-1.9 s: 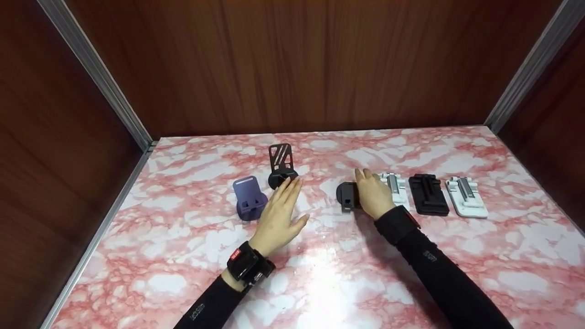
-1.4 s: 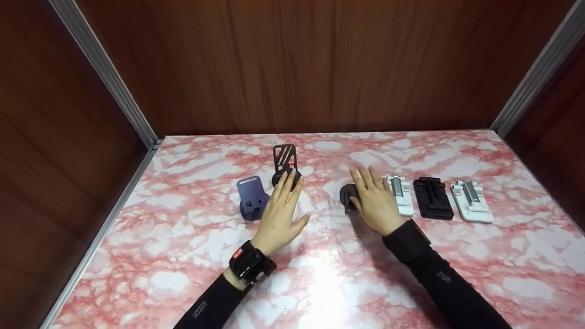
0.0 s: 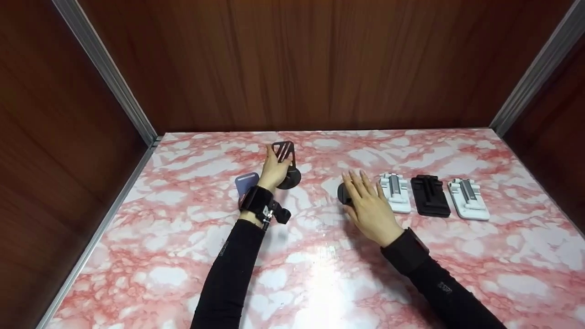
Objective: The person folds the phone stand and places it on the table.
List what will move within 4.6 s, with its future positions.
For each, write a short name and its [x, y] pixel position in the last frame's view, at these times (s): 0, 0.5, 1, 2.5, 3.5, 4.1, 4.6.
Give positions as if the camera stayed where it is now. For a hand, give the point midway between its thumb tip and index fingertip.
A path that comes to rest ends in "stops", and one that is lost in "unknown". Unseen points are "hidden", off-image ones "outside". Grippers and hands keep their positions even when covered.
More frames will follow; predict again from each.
black slotted phone stand with round base: [287, 165] [288, 167] [294, 165] [321, 177] [321, 178] [324, 177] [326, 175]
left hand: [283, 148] [281, 155] [292, 152] [317, 163] [314, 169] [315, 175] [317, 174]

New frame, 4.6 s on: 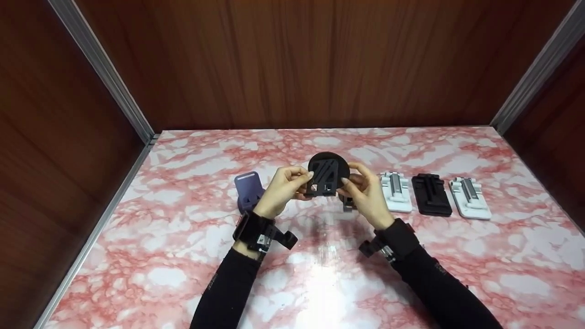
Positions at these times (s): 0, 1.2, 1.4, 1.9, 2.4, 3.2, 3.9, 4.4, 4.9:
black slotted phone stand with round base: [327, 175] [327, 175] [327, 175] [328, 177] [325, 180] [319, 183] [312, 192] stops
left hand: [318, 174] [325, 165] [325, 166] [324, 169] [323, 174] [318, 174] [313, 181] [310, 186] [311, 186]

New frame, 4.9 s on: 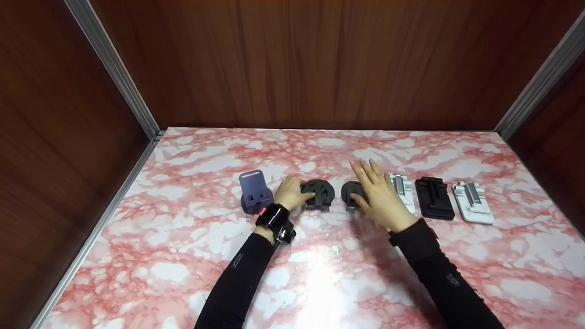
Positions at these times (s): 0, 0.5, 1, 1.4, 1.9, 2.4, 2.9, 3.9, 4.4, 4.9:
purple folding phone stand: [256, 193] [256, 193] [256, 193] [256, 193] [253, 193] [253, 193] [255, 190] [303, 200] [309, 198] [310, 199]
left hand: [314, 186] [317, 173] [289, 167] [263, 165] [251, 172] [253, 182] [257, 178] [303, 189] [307, 190] [305, 193]

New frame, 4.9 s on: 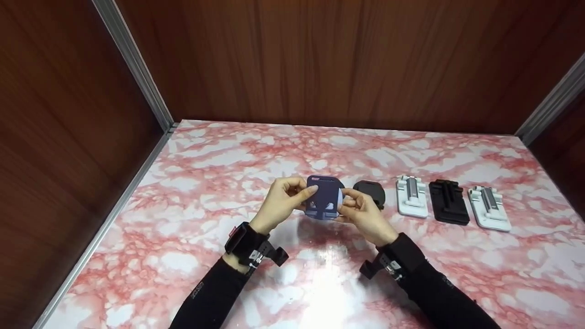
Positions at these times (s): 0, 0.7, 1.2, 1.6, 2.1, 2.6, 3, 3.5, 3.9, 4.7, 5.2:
right hand: [339, 198] [338, 197] [340, 193] [342, 189] [344, 188] [344, 188] [344, 188] [343, 186] [340, 189] [338, 193] [338, 194]

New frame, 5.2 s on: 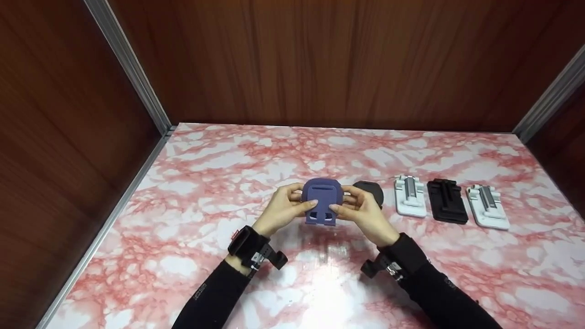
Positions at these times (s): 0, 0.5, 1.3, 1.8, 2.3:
purple folding phone stand: [322, 200] [321, 200] [306, 186] [288, 186] [287, 188]
left hand: [320, 195] [320, 195] [305, 179] [288, 177] [287, 180]
right hand: [336, 195] [336, 196] [351, 180] [355, 186] [355, 190]

